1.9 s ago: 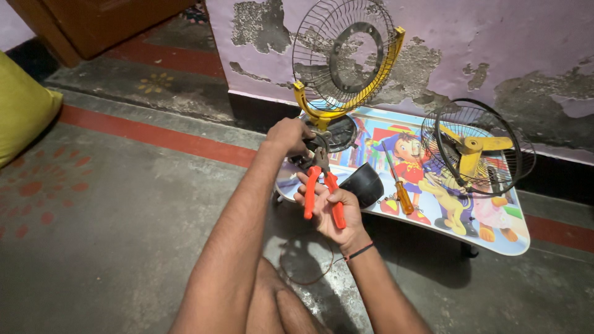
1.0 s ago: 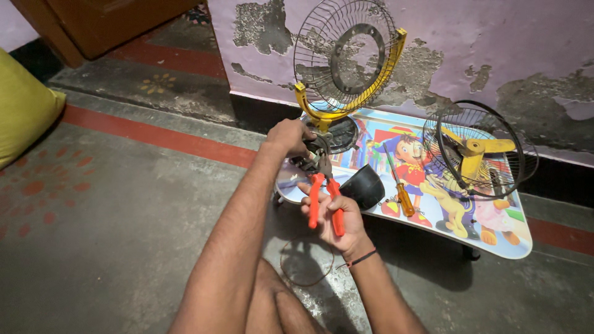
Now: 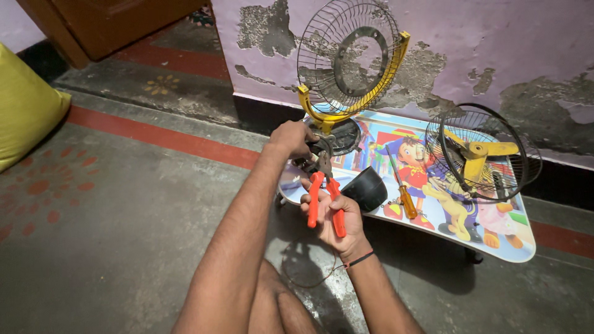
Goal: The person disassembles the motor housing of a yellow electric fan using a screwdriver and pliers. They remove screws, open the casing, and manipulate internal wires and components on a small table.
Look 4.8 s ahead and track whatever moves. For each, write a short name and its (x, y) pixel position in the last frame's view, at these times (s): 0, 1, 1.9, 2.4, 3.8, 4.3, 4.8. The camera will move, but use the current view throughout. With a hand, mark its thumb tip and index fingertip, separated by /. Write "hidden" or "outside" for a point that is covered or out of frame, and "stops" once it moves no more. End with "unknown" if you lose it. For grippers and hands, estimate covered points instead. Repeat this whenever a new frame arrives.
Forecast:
red-handled pliers: (325, 186) (330, 194) (333, 186) (347, 187) (350, 143) (366, 151) (341, 141)
right hand: (335, 205)/(303, 183) (337, 212)/(312, 196) (338, 197)/(320, 193) (351, 215)/(341, 195) (362, 146)/(370, 147) (386, 157)/(370, 164) (348, 130)/(352, 131)

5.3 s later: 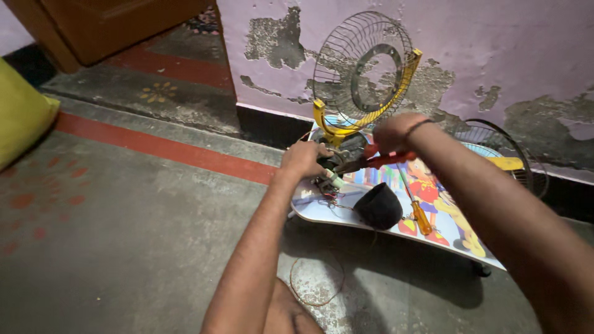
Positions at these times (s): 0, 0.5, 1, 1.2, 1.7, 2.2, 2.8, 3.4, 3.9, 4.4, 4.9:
red-handled pliers: (373, 159) (383, 165) (360, 159) (374, 158) (372, 159) (384, 172) (376, 156) (361, 157) (373, 157) (409, 168) (417, 183)
right hand: (372, 162)/(386, 164) (401, 161)/(385, 171) (360, 149)/(366, 145) (372, 157)/(383, 153) (388, 159)/(385, 155) (399, 176)/(384, 181) (386, 159)/(381, 160) (368, 150)/(366, 141) (374, 160)/(385, 143) (426, 166)/(415, 164) (437, 190)/(431, 186)

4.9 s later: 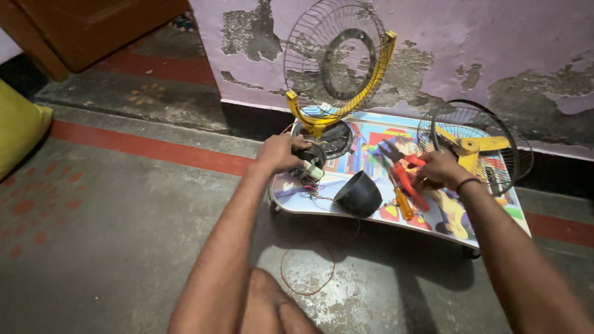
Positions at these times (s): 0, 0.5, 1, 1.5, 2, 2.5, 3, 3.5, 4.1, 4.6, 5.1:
pale green capacitor with wires: (314, 171) (314, 171) (314, 171) (315, 173) (314, 176) (319, 173) (316, 184) (315, 182) (313, 180) (308, 184) (308, 184)
left hand: (304, 167)/(308, 143) (303, 167)/(307, 142) (300, 163)/(306, 146) (320, 191)/(289, 165) (316, 191)/(302, 171) (304, 195)/(287, 170) (315, 199)/(303, 182) (311, 196)/(303, 189) (308, 193)/(304, 189) (306, 201)/(298, 191) (286, 222)/(279, 208)
right hand: (418, 174)/(412, 171) (407, 171)/(407, 166) (351, 162)/(351, 155) (326, 170)/(325, 166) (322, 184)/(327, 173) (320, 183)/(330, 177) (331, 184)/(331, 179) (322, 195)/(321, 179) (321, 186)/(325, 177) (328, 186)/(328, 171) (415, 215)/(418, 204)

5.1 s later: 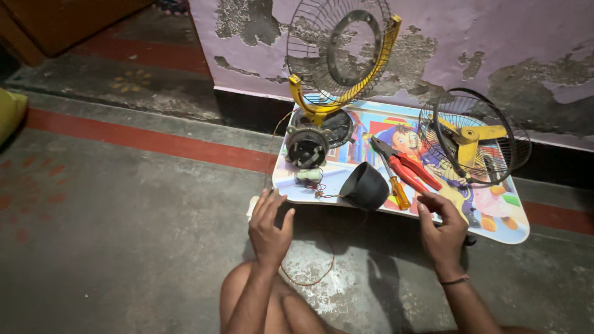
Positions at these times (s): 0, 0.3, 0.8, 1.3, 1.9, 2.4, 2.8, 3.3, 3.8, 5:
black plastic motor cover: (365, 187) (365, 187) (365, 187) (381, 170) (383, 168) (370, 173) stops
black fan grille with yellow blades: (472, 136) (472, 136) (472, 136) (483, 129) (471, 136) (464, 141) stops
left hand: (291, 211)/(284, 198) (324, 241)/(323, 228) (346, 226)/(332, 201) (367, 184)/(364, 181) (374, 181)/(369, 178) (357, 199)/(347, 174) (293, 185)/(286, 173) (310, 207)/(308, 197) (318, 192)/(297, 171) (310, 195)/(307, 172)
right hand: (421, 204)/(425, 193) (406, 221)/(411, 211) (409, 223)/(426, 200) (460, 169)/(485, 146) (457, 179)/(456, 162) (436, 187)/(444, 165) (367, 200)/(378, 163) (367, 194)/(364, 161) (321, 194)/(324, 171) (321, 196)/(320, 173)

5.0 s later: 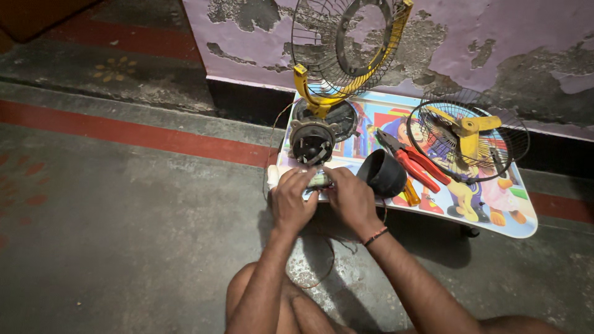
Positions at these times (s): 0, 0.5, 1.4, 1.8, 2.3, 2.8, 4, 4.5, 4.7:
pale green capacitor with wires: (318, 179) (320, 177) (329, 159) (332, 156) (331, 154) (328, 154) (325, 151) stops
left hand: (316, 192)/(313, 168) (314, 189)/(315, 169) (324, 171)/(307, 154) (322, 167)/(315, 156) (321, 159)/(310, 157) (325, 164)/(311, 158) stops
right hand: (328, 193)/(326, 169) (326, 191)/(324, 169) (331, 173)/(336, 162) (335, 169)/(339, 157) (334, 165)/(336, 155) (334, 165)/(341, 153) (336, 154)/(336, 151) (332, 151)/(335, 147) (332, 155)/(333, 149)

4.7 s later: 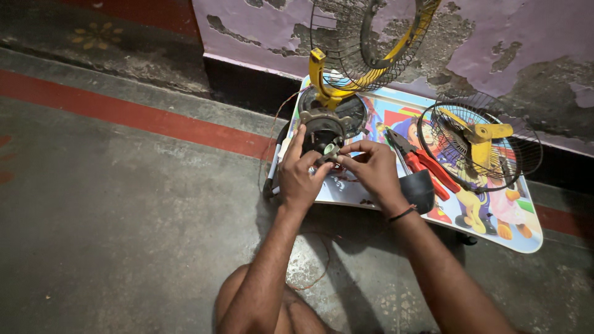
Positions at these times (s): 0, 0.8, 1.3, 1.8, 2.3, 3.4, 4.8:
left hand: (331, 166)/(318, 158) (326, 161)/(316, 141) (329, 161)/(329, 138) (329, 159)/(327, 139) (326, 157)/(327, 139) (326, 148)/(337, 134) (325, 149)/(337, 133)
right hand: (341, 158)/(342, 152) (343, 152)/(352, 137) (346, 148)/(356, 130) (339, 168)/(352, 133) (348, 152)/(353, 128) (332, 170)/(340, 150) (346, 155)/(351, 154)

